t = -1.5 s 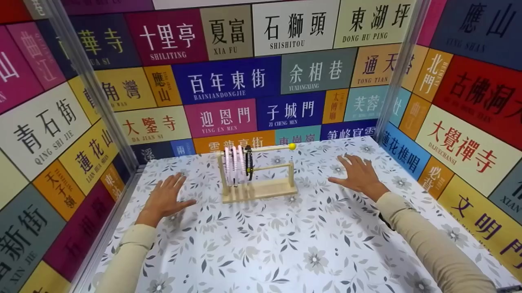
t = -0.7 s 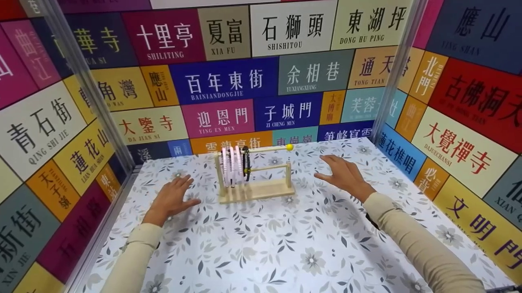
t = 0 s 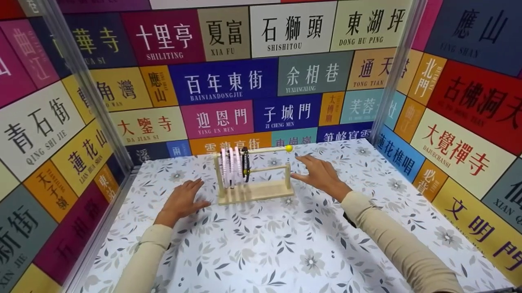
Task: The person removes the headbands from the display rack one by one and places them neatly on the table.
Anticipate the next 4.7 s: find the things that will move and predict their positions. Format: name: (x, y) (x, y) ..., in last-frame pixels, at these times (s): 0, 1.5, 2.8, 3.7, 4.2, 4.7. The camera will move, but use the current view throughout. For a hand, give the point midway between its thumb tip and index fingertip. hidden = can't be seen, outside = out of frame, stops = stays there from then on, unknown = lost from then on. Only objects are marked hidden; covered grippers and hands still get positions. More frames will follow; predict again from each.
left hand: (212, 188) (225, 190) (229, 191) stops
right hand: (298, 163) (261, 173) (252, 176) (252, 177) (257, 175) (258, 172)

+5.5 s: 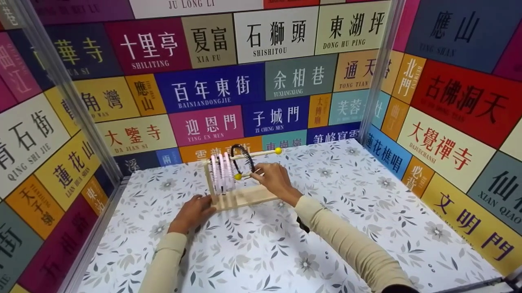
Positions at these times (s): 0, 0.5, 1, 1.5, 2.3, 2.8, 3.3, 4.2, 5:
black headband: (241, 160) (244, 157) (248, 154) (257, 150) (274, 144) (284, 144) (290, 151) (298, 166) (302, 175)
right hand: (256, 171) (259, 167) (263, 163) (272, 159) (289, 153) (298, 151) (304, 156) (314, 168) (317, 174)

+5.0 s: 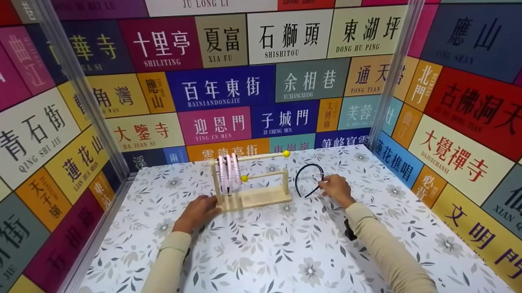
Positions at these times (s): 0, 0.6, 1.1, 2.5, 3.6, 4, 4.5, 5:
black headband: (309, 180) (303, 184) (304, 189) stops
right hand: (325, 179) (323, 182) (323, 181) (302, 173) (266, 176) (255, 178) (247, 181) (243, 181)

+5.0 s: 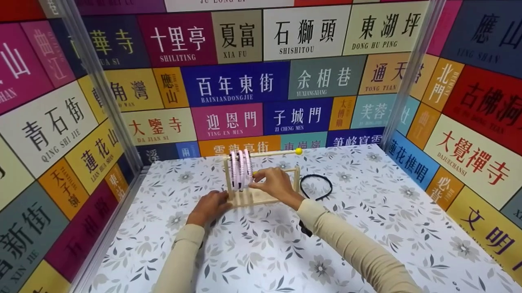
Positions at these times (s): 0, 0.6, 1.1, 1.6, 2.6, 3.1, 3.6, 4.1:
pink headband: (248, 167) (248, 166) (247, 165) (249, 161) (256, 152) (264, 149) (273, 145) (282, 142)
right hand: (255, 177) (255, 175) (257, 175) (260, 171) (267, 162) (277, 159) (286, 155) (295, 153)

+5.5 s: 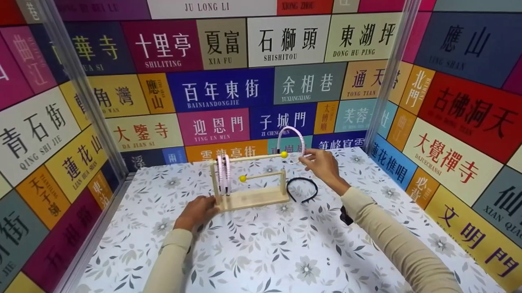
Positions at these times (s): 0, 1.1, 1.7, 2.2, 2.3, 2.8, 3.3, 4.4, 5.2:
pink headband: (291, 142) (322, 162) (332, 178) (335, 183) (336, 183) (336, 185) (334, 188) stops
right hand: (305, 153) (339, 170) (350, 181) (354, 184) (355, 184) (355, 182) (354, 185) (358, 183) (340, 173)

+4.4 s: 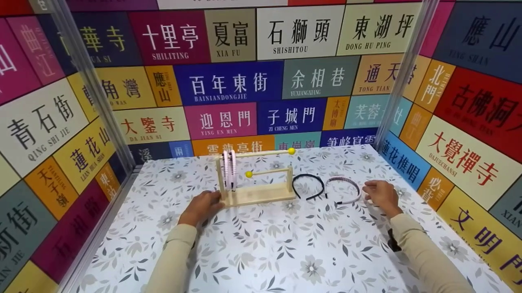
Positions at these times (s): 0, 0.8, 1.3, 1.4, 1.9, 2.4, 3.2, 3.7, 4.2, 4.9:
right hand: (368, 182) (349, 171) (326, 166) (323, 165) (313, 163) (300, 162) (277, 165) (267, 168) (256, 171) (242, 175)

